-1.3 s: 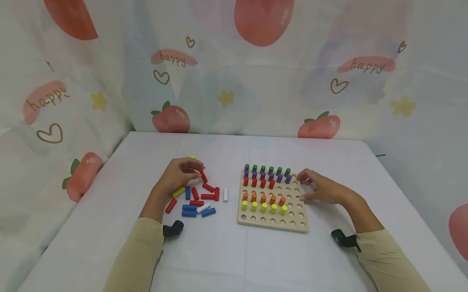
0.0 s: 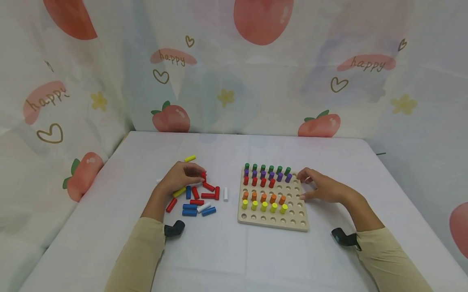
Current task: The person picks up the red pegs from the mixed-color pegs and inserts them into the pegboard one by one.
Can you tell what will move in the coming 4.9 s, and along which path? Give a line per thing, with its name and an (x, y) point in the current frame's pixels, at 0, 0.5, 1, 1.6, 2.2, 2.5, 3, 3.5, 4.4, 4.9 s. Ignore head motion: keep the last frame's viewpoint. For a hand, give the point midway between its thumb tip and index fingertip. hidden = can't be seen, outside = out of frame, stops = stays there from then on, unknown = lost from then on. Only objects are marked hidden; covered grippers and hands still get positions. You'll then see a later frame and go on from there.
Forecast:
red peg: (203, 176) (204, 176) (203, 172) (205, 165) (213, 166) (221, 167) (233, 168) (240, 169) (250, 169) (253, 170)
left hand: (213, 176) (215, 176) (214, 172) (215, 165) (224, 167) (232, 167) (243, 168) (250, 169) (260, 170) (264, 170)

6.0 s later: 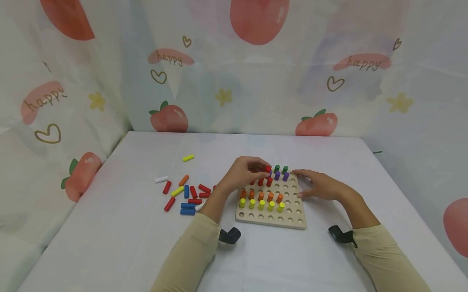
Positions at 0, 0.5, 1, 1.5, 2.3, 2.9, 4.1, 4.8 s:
red peg: (268, 170) (272, 171) (274, 172) (275, 172) (278, 174) (280, 177) (279, 181) (279, 181)
left hand: (278, 171) (282, 171) (284, 173) (285, 173) (286, 175) (289, 179) stops

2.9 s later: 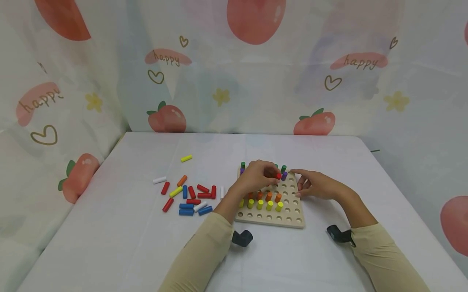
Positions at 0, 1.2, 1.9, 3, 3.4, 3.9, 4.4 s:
left hand: (287, 178) (287, 181) (287, 181) (287, 181) (282, 178) (272, 178) (261, 177)

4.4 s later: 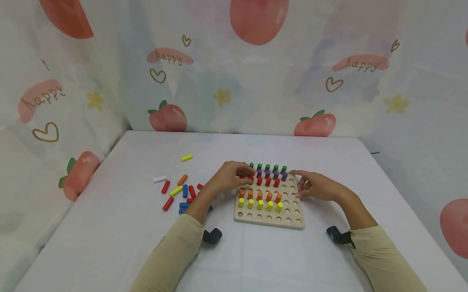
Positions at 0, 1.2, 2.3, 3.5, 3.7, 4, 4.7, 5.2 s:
left hand: (262, 177) (227, 182) (208, 183) (209, 176) (210, 178) (211, 177) (214, 184) (213, 185)

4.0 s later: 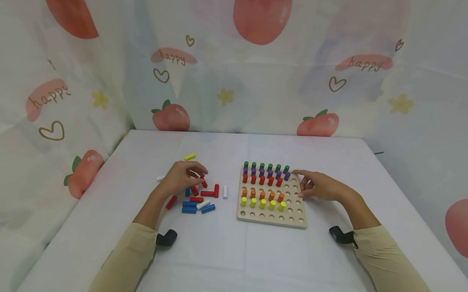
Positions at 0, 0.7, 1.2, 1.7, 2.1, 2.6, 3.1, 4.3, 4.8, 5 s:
red peg: (204, 182) (206, 183) (206, 183) (206, 181) (205, 179) (210, 169) (217, 165) (244, 164) (251, 165) (255, 166)
left hand: (214, 176) (217, 183) (216, 184) (217, 183) (216, 181) (220, 172) (228, 167) (255, 166) (262, 166) (265, 167)

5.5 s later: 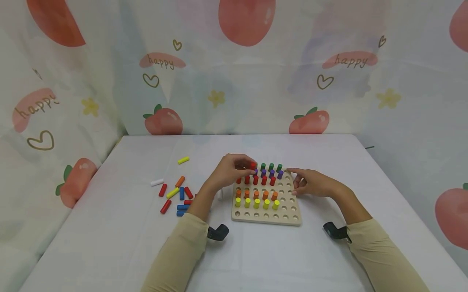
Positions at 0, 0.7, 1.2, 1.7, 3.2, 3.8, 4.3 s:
red peg: (253, 166) (264, 167) (272, 169) (278, 169) (282, 174) (283, 177) (283, 179)
left hand: (264, 168) (275, 169) (282, 170) (288, 171) (292, 176) (292, 178) (292, 180)

